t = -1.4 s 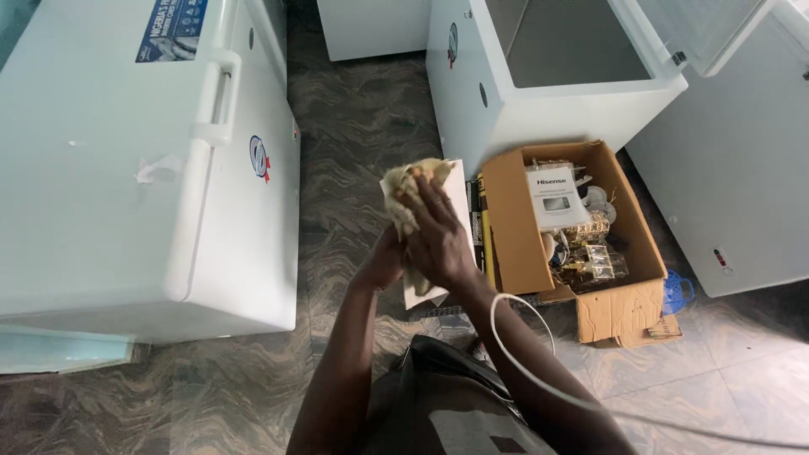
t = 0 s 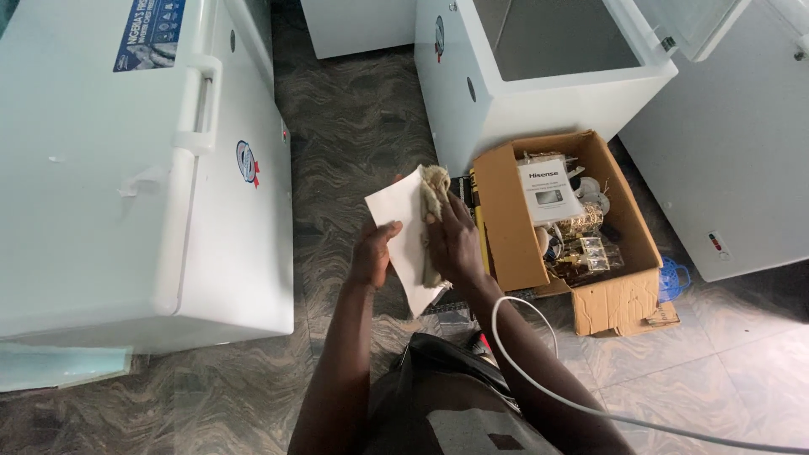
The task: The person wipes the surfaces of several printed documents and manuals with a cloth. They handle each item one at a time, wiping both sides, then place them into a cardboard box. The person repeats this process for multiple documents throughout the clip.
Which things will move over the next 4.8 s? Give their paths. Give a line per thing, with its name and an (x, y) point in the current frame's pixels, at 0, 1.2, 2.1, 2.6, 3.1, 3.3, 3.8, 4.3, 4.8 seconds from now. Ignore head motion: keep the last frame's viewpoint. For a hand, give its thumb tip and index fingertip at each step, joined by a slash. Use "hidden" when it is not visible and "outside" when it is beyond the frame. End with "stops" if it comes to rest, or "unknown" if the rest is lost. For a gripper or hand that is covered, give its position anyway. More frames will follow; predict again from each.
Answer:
beige cleaning cloth: (435, 209) (422, 274) (435, 219) (461, 279) (475, 278) (503, 271) (526, 281) (560, 252) (558, 239)
white Hisense microwave manual: (407, 240) (407, 213) (410, 221) (410, 217) (406, 211) (404, 208) (480, 206) (543, 201) (546, 196)
left hand: (398, 222)/(399, 191) (389, 215)/(412, 221) (399, 228)/(419, 216) (390, 223)/(405, 207) (389, 219)/(391, 207) (396, 211)/(396, 198) (471, 205)/(464, 203) (514, 221)/(510, 216) (528, 232)/(512, 218)
right hand: (433, 215)/(435, 196) (417, 266)/(417, 255) (443, 236)/(448, 214) (484, 243)/(476, 238) (488, 247)/(484, 251) (541, 240)/(514, 246) (538, 238)/(533, 258) (574, 228)/(577, 227) (572, 217)/(573, 216)

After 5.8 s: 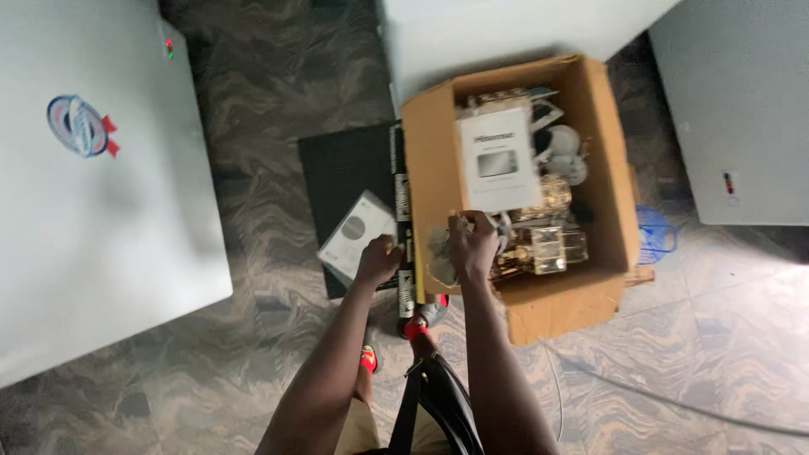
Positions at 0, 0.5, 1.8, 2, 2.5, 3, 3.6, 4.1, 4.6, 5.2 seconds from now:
beige cleaning cloth: (445, 253) (380, 264) (359, 221) (362, 219) (377, 224) (365, 231) (367, 254) (369, 262) (353, 227) (387, 227)
LG manual in clear plastic bag: (359, 238) (359, 238) (369, 228) (364, 235) (359, 234) (371, 226) (373, 220) (374, 226) (369, 229) (367, 234)
left hand: (403, 246)/(392, 252) (341, 276)/(339, 271) (352, 269)/(347, 239) (351, 275)/(347, 239) (350, 271)/(344, 235) (332, 252)/(335, 232) (330, 255)/(338, 228) (336, 251)/(340, 233) (332, 265)/(335, 239) (337, 265)/(332, 236)
right hand: (452, 214)/(463, 214) (395, 256)/(394, 244) (344, 237)/(339, 217) (350, 236)/(346, 214) (368, 246)/(367, 223) (360, 246)/(358, 221) (360, 275)/(350, 255) (367, 282)/(360, 263) (339, 245)/(345, 228) (368, 250)/(383, 231)

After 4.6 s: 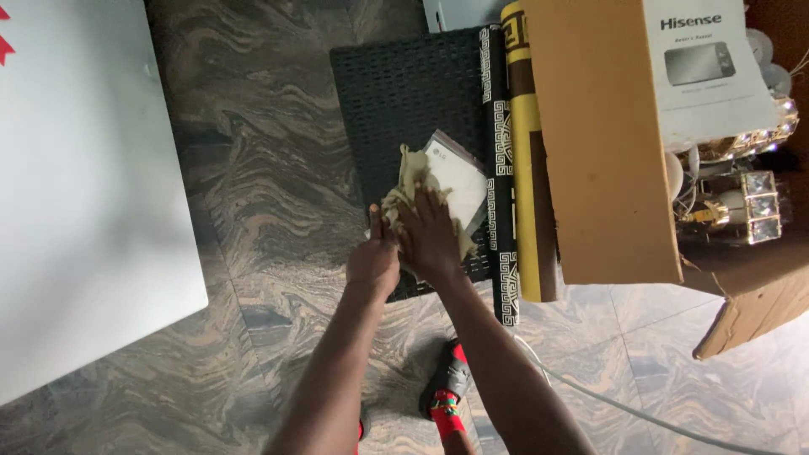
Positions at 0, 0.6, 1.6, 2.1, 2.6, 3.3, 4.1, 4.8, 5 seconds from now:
beige cleaning cloth: (417, 200) (466, 199) (405, 225) (420, 249) (458, 282) (406, 194) (451, 248) (429, 261) (420, 269)
LG manual in clear plastic bag: (436, 202) (431, 209) (437, 196) (433, 195) (433, 195) (432, 207) (426, 207) (422, 202) (417, 203)
left hand: (385, 256)/(385, 217) (390, 255)/(380, 214) (372, 260)/(374, 220) (387, 252)/(382, 205) (382, 245)/(383, 206) (385, 239)/(380, 222) (383, 240)/(376, 215) (384, 238)/(363, 241) (381, 233)/(367, 238)
right hand: (399, 226)/(404, 201) (438, 233)/(458, 205) (392, 251)/(386, 228) (420, 290)/(399, 263) (467, 310)/(451, 283) (402, 222)/(394, 192) (452, 281)/(448, 249) (438, 306)/(424, 281) (431, 311)/(419, 283)

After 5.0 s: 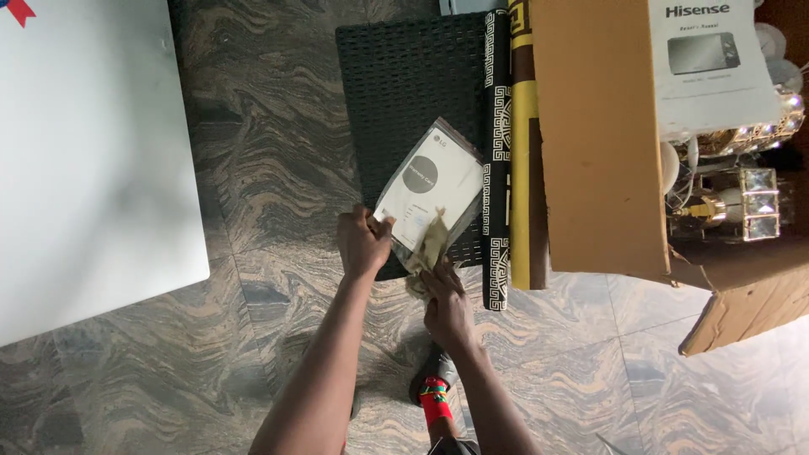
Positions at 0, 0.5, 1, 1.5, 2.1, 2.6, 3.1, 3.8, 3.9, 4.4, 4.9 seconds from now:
beige cleaning cloth: (429, 257) (441, 296) (466, 286) (412, 180) (400, 172) (456, 159) (451, 226) (441, 148) (437, 147) (398, 203) (455, 146)
LG manual in clear plastic bag: (430, 191) (373, 161) (415, 181) (425, 177) (429, 187) (419, 193) (424, 198) (421, 201) (423, 201) (429, 195) (421, 200)
left hand: (392, 219)/(378, 223) (343, 204)/(339, 205) (405, 255)/(412, 243) (422, 232)/(361, 198) (425, 242)/(365, 206) (424, 247)/(364, 208) (424, 254)/(363, 214) stops
right hand: (437, 299)/(426, 271) (462, 313)/(448, 285) (488, 288)/(488, 265) (422, 215)/(409, 202) (397, 200)/(392, 171) (435, 194)/(446, 164) (448, 257)/(446, 230) (441, 183)/(447, 148) (438, 183)/(443, 144) (376, 230)/(373, 209) (456, 186)/(453, 152)

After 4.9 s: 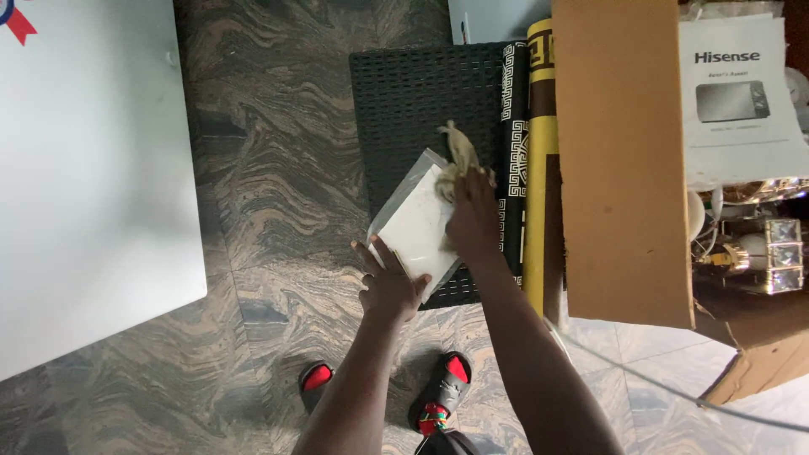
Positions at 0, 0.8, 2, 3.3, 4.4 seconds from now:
beige cleaning cloth: (460, 171) (443, 234) (408, 240) (561, 359) outside
LG manual in clear plastic bag: (426, 222) (431, 219) (434, 212) (525, 316) outside
left hand: (430, 277)/(369, 236) (432, 276)/(371, 235) (377, 258)/(372, 247) (409, 397)/(435, 381) unknown
right hand: (460, 210)/(458, 177) (448, 274)/(440, 235) (421, 265)/(406, 243) (682, 280)/(565, 248) outside

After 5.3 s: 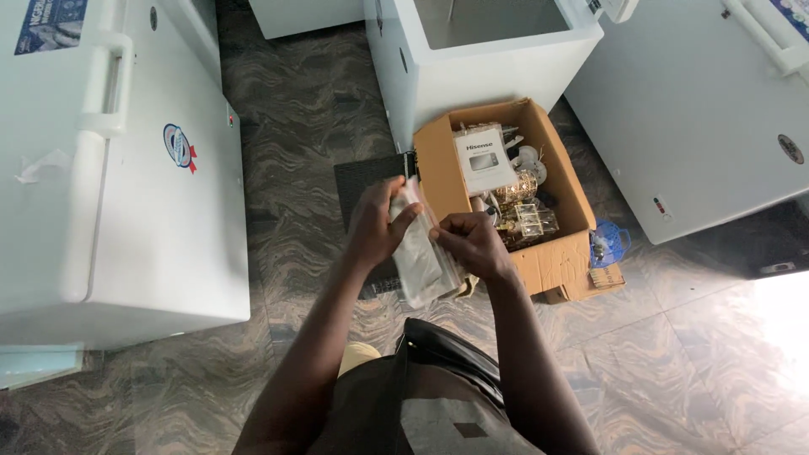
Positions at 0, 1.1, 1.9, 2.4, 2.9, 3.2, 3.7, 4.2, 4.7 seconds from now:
beige cleaning cloth: (461, 284) (452, 314) (445, 328) (470, 304) (471, 301) (461, 332) (465, 326) (460, 342) (474, 327)
LG manual in clear plastic bag: (421, 246) (436, 279) (431, 291) (446, 279) (438, 269) (423, 281) (434, 270) (443, 275) (430, 275)
left hand: (422, 207)/(404, 181) (439, 252)/(438, 266) (428, 250)/(431, 266) (428, 252)/(431, 265) (416, 246)/(409, 257) (415, 247)/(410, 259) (410, 256)/(402, 266) (402, 248)/(414, 270) (380, 238)/(411, 252)
right hand: (433, 234)/(436, 240) (435, 270)/(444, 277) (451, 265)/(444, 274) (482, 250)/(477, 258) (475, 258)/(479, 261) (439, 297)/(447, 302) (457, 277)/(456, 283) (473, 288)/(464, 279) (460, 290)/(484, 253)

